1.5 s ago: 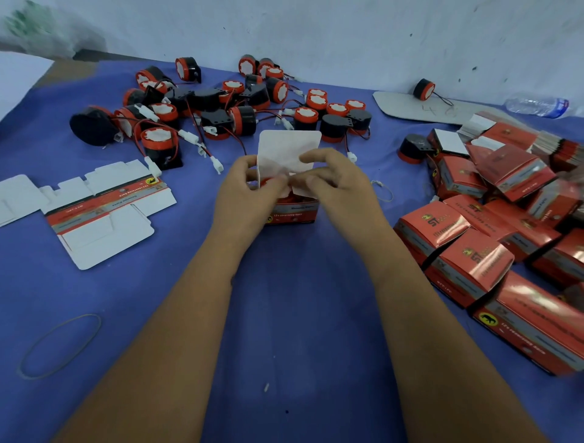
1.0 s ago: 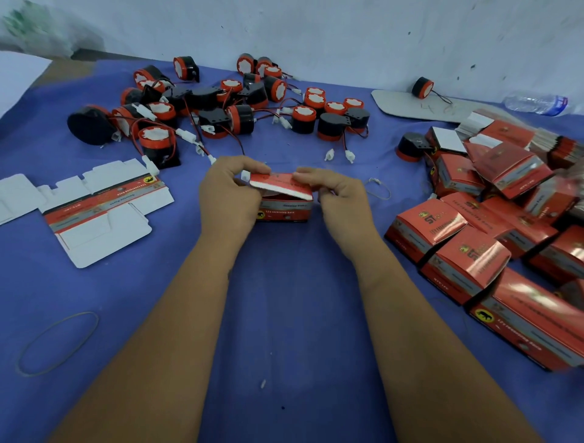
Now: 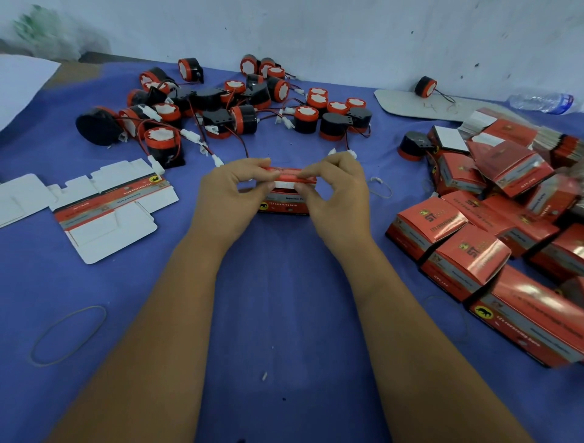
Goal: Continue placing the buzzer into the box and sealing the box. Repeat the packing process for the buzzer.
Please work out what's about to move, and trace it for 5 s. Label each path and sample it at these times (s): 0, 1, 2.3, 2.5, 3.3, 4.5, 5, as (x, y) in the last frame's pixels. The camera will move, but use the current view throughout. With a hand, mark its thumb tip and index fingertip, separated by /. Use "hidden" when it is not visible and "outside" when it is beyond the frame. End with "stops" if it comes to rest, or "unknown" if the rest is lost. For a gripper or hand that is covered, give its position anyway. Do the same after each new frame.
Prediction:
red cardboard buzzer box: (285, 192) (284, 188) (461, 247) stops
red cardboard buzzer box: (111, 205) (111, 205) (111, 205) (111, 205) (264, 219) (291, 137) (277, 159)
left hand: (269, 181)/(279, 168) (272, 186)/(272, 180) (336, 172)/(374, 176) (292, 154)/(299, 138) (255, 195)/(241, 180) (293, 198)/(317, 179) (265, 160)/(275, 115)
right hand: (299, 185)/(302, 177) (302, 194)/(308, 198) (349, 160)/(344, 146) (372, 171)/(370, 161) (281, 201)/(294, 175) (324, 166)/(309, 174) (306, 182)/(297, 180)

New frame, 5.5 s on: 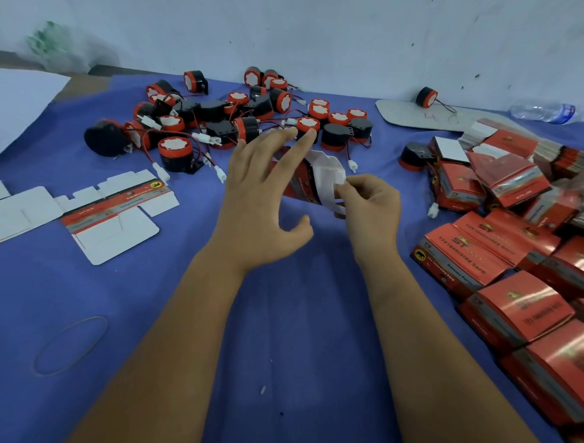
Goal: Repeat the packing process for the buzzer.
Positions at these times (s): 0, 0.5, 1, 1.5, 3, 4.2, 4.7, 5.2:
red cardboard buzzer box: (306, 178) (291, 167) (297, 179) (297, 199) (308, 195) (292, 176) (253, 159) (261, 154)
black and red wired buzzer: (415, 155) (415, 155) (415, 155) (415, 155) (415, 155) (415, 155) (356, 179) (291, 199)
left hand: (306, 212)/(308, 133) (270, 173)/(274, 121) (297, 171)/(286, 131) (242, 150)/(277, 142) (294, 183)/(288, 141) (309, 194)/(277, 163) (271, 166)/(233, 152) (269, 157)/(247, 154)
right hand: (340, 185)/(334, 188) (320, 180)/(322, 192) (332, 159)/(327, 144) (312, 193)/(313, 176) (336, 161)/(321, 157) (405, 200)/(422, 200) (385, 124)/(378, 109) (366, 185)/(364, 194)

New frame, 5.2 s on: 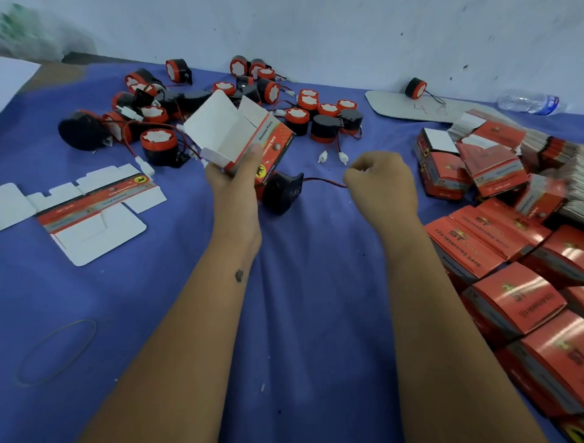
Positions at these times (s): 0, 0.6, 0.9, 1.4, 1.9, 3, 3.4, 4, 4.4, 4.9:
red cardboard buzzer box: (248, 146) (240, 150) (231, 148) (237, 151) (265, 171) (274, 185) (274, 185) (274, 185) (274, 185) (279, 189)
black and red wired buzzer: (281, 193) (281, 185) (302, 145) (316, 133) (347, 148) (276, 143) (292, 133) (337, 131) (374, 118) (280, 149)
left hand: (257, 149)/(234, 146) (248, 154)/(233, 152) (231, 146)/(231, 148) (236, 148)/(231, 152) (272, 179)/(214, 140) (241, 136)/(250, 124) (252, 132)/(263, 143) (254, 129)/(263, 144) (265, 146)/(239, 130) (249, 169)/(248, 131)
right hand: (357, 177)/(355, 187) (291, 197)/(302, 196) (313, 164)/(321, 184) (316, 163)/(326, 170) (351, 170)/(353, 180) (294, 169)/(294, 175) (310, 164)/(313, 168) (351, 157)/(350, 158) (375, 159)/(373, 160) (322, 184)/(313, 171)

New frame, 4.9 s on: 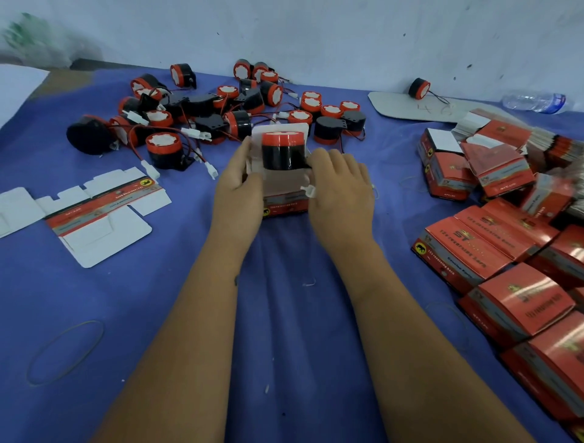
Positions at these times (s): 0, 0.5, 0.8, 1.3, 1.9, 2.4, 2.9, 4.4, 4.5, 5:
red cardboard buzzer box: (283, 190) (275, 189) (281, 190) (280, 192) (293, 198) (291, 198) (294, 200) stops
black and red wired buzzer: (283, 151) (267, 171) (272, 175) (268, 183) (282, 189) (284, 189) (286, 189) hidden hidden hidden
left hand: (253, 171)/(252, 134) (264, 167)/(251, 155) (270, 169)/(266, 161) (272, 181)/(269, 157) (282, 190)/(291, 158) (284, 187)/(290, 160) (287, 184)/(286, 157) (282, 189)/(284, 167) (279, 180)/(284, 165) (272, 182)/(282, 169)
right hand: (325, 185)/(316, 173) (300, 187)/(301, 170) (300, 144)/(306, 165) (291, 187)/(275, 196) (316, 165)/(315, 138) (314, 171)/(306, 159) (318, 190)/(297, 161) (309, 189)/(304, 176) stops

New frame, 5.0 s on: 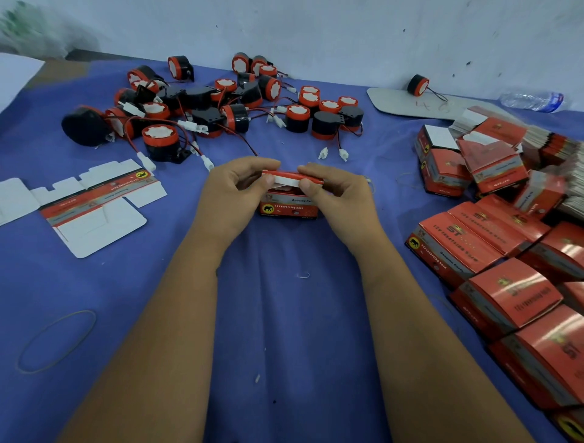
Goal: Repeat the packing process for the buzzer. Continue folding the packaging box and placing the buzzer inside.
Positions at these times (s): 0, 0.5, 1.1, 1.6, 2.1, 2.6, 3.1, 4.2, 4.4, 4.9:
red cardboard buzzer box: (290, 195) (295, 190) (295, 187) (359, 196) (441, 196) stops
red cardboard buzzer box: (98, 201) (98, 201) (98, 201) (98, 201) (250, 201) (283, 201) (285, 161) (265, 156) (263, 156) (325, 165)
left hand: (267, 176)/(278, 162) (284, 197)/(283, 182) (282, 188)/(285, 183) (207, 172)/(226, 162) (287, 192)/(293, 177) (254, 184)/(254, 158) (248, 153)/(249, 162) (269, 168)/(238, 99) (265, 161)/(221, 104) (316, 192)/(323, 149)
right hand: (302, 180)/(300, 167) (310, 184)/(311, 175) (310, 188)/(314, 194) (290, 181)/(292, 160) (324, 183)/(325, 169) (295, 193)/(308, 170) (322, 170)/(342, 151) (301, 185)/(283, 164) (296, 179)/(285, 166) (369, 165)/(355, 159)

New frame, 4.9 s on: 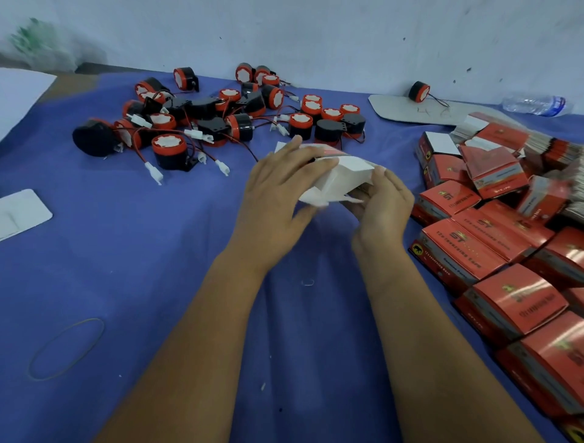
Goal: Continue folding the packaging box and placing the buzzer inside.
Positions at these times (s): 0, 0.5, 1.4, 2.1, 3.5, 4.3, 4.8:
red cardboard buzzer box: (328, 174) (300, 191) (297, 202) (294, 182) (199, 141) (286, 179) (287, 178)
black and red wired buzzer: (96, 138) (96, 138) (96, 138) (96, 138) (287, 167) (291, 172) (290, 181)
black and red wired buzzer: (171, 152) (171, 152) (171, 152) (171, 152) (153, 166) (170, 185) (170, 185)
left hand: (320, 200)/(326, 157) (287, 169)/(277, 147) (277, 174)/(289, 178) (269, 152)/(266, 138) (229, 165)/(191, 150) (299, 212)/(284, 183) (296, 206)/(288, 177)
right hand: (372, 172)/(358, 166) (310, 179)/(308, 166) (313, 184)/(302, 179) (309, 173)/(305, 158) (273, 175)/(298, 145) (290, 193)/(293, 173) (285, 172)/(294, 139)

